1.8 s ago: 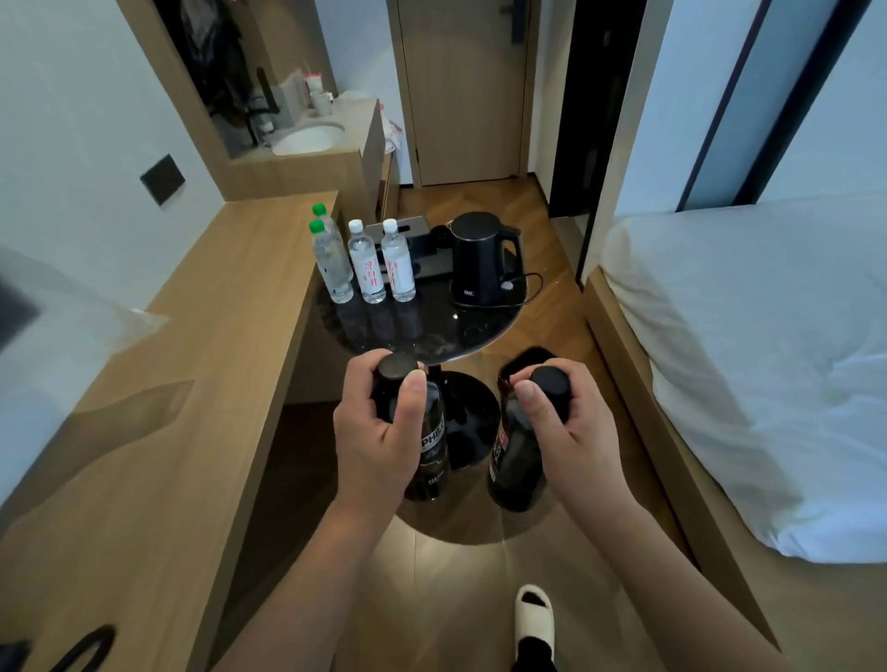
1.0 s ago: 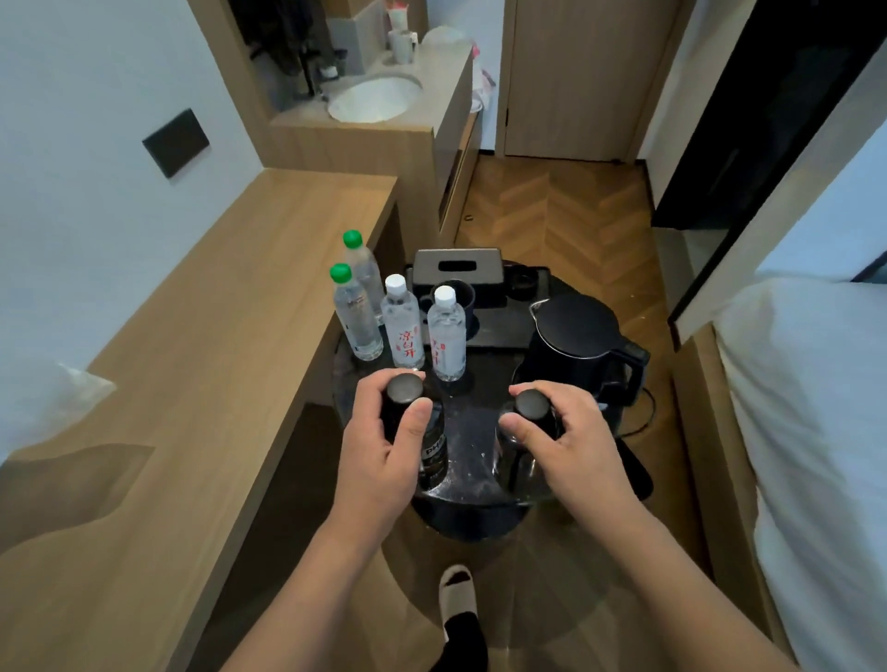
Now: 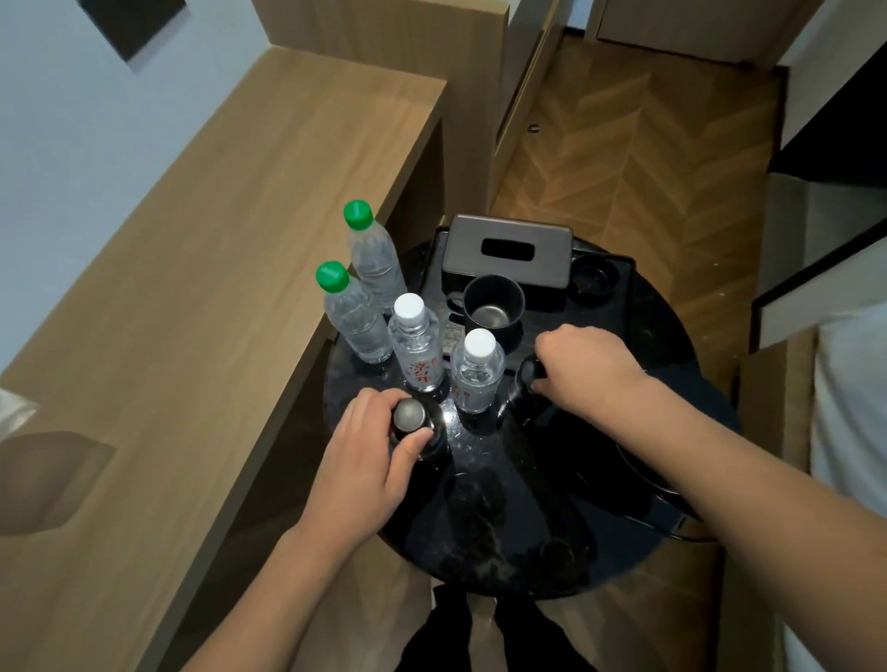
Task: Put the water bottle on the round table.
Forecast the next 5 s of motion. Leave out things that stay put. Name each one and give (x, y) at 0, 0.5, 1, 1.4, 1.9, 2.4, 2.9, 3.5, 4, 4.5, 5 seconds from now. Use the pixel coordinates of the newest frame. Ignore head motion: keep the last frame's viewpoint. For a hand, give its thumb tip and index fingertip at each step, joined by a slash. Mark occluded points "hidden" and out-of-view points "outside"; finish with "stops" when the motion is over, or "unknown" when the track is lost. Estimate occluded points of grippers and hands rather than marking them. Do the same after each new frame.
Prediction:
small dark bottle with black cap: (417, 427) (373, 373) (369, 362) (374, 341) stops
left hand: (425, 427)/(411, 407) (375, 365)/(354, 354) (360, 363)/(339, 343) (198, 508)/(160, 482) outside unknown
right hand: (538, 368)/(550, 356) (534, 379)/(553, 350) (467, 419)/(462, 376) (304, 490)/(281, 417) outside unknown

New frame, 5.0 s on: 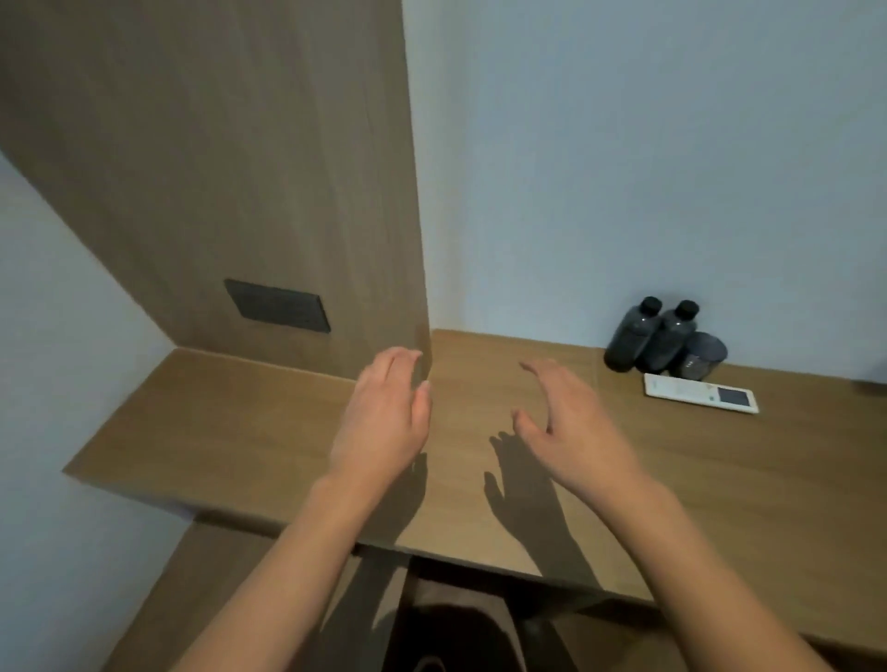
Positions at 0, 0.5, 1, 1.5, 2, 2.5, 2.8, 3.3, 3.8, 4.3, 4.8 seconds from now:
dark gray bottle with black cap: (631, 335) (631, 335) (636, 336) (633, 307) (701, 318) outside hidden hidden hidden hidden hidden
dark gray bottle with black cap: (667, 338) (667, 338) (671, 340) (690, 319) (862, 394) outside hidden hidden hidden hidden hidden
left hand: (425, 382)/(417, 351) (601, 311)/(597, 296) (661, 312)/(654, 303) (667, 269)/(661, 261) (765, 257)/(754, 251) outside unknown
right hand: (511, 409)/(519, 356) (713, 357)/(718, 329) (686, 319)/(688, 301) (712, 280)/(719, 273) outside unknown

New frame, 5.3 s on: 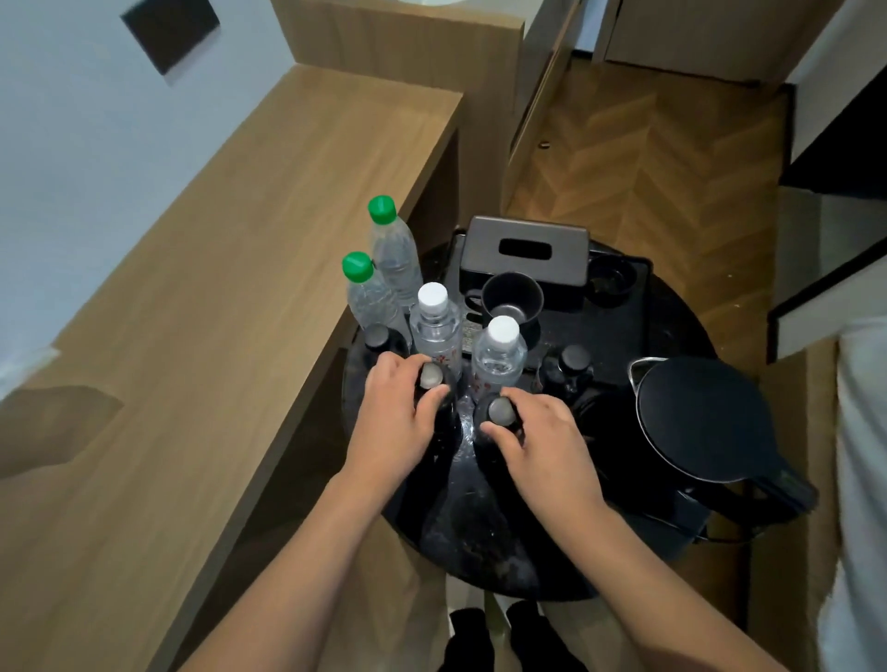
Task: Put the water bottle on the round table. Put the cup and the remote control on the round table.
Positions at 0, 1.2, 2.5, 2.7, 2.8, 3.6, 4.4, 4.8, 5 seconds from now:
left hand: (442, 387)/(435, 367) outside unknown
right hand: (482, 425)/(496, 390) outside unknown

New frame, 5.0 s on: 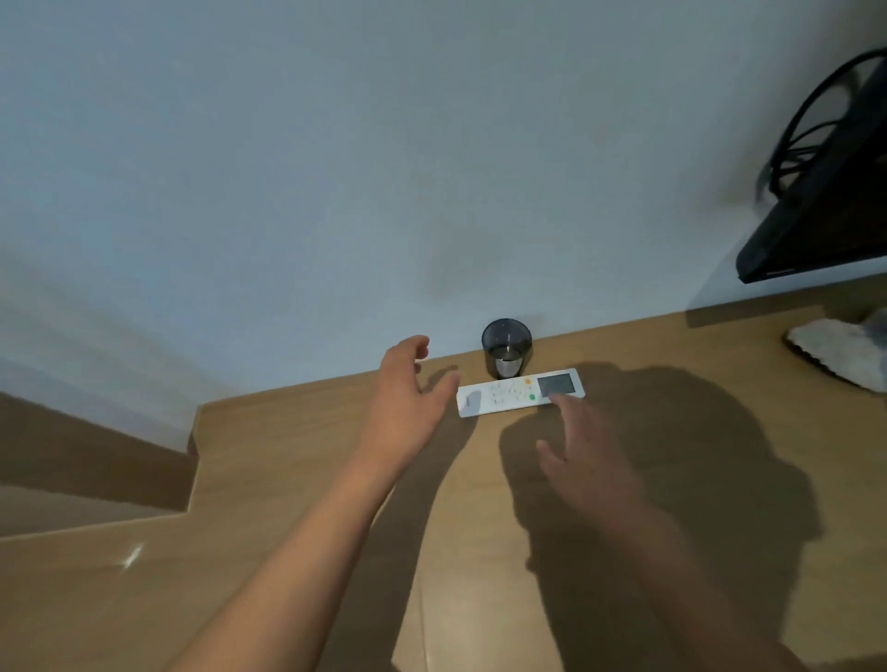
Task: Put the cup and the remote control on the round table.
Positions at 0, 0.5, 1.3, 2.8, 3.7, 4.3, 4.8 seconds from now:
smoky glass cup: (506, 348) (506, 343) (396, 405) hidden hidden hidden outside
left hand: (452, 370)/(423, 334) (538, 354)/(495, 340) (434, 419)/(384, 386) unknown
right hand: (540, 439)/(551, 394) (565, 439)/(576, 393) (515, 400)/(515, 378) unknown

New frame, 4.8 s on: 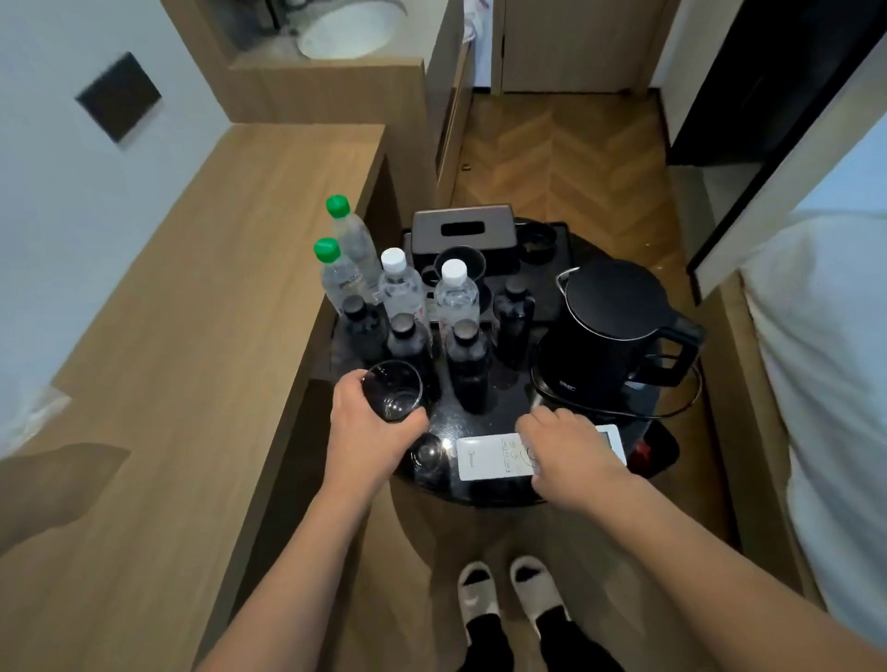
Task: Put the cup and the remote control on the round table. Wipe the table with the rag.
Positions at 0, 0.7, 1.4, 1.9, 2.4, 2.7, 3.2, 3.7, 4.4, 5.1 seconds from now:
smoky glass cup: (392, 391) (441, 374) (443, 376) (406, 419) hidden hidden hidden hidden hidden hidden
white remote control: (536, 453) (521, 416) (523, 406) (489, 447) hidden hidden hidden hidden hidden hidden
left hand: (423, 409)/(378, 374) (461, 397)/(418, 372) (453, 406)/(394, 370) (188, 585)/(112, 595) outside outside outside outside unknown
right hand: (542, 460)/(521, 428) (523, 436)/(500, 411) (509, 460)/(491, 421) (269, 549)/(232, 499) outside outside outside outside unknown

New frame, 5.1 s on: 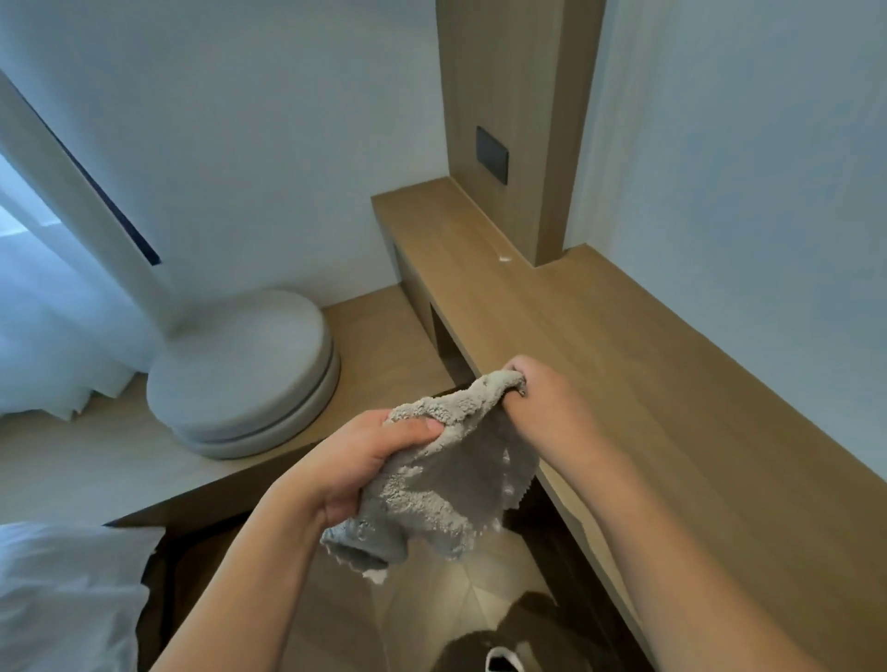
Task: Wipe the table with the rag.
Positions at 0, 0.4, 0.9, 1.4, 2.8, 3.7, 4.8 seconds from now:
gray rag: (432, 468) (364, 308) (377, 249) (368, 174) (427, 190) (403, 194) (429, 194)
left hand: (444, 438)/(448, 445) (341, 271)/(359, 277) (365, 211)/(378, 219) (362, 156)/(359, 155) (433, 175)/(435, 178) (408, 196)/(404, 205) (442, 190)/(439, 188)
right hand: (511, 391)/(501, 393) (407, 275)/(404, 275) (412, 225)/(413, 224) (432, 218)/(447, 216) (451, 231)/(471, 236) (450, 231)/(467, 233) (465, 258)/(484, 258)

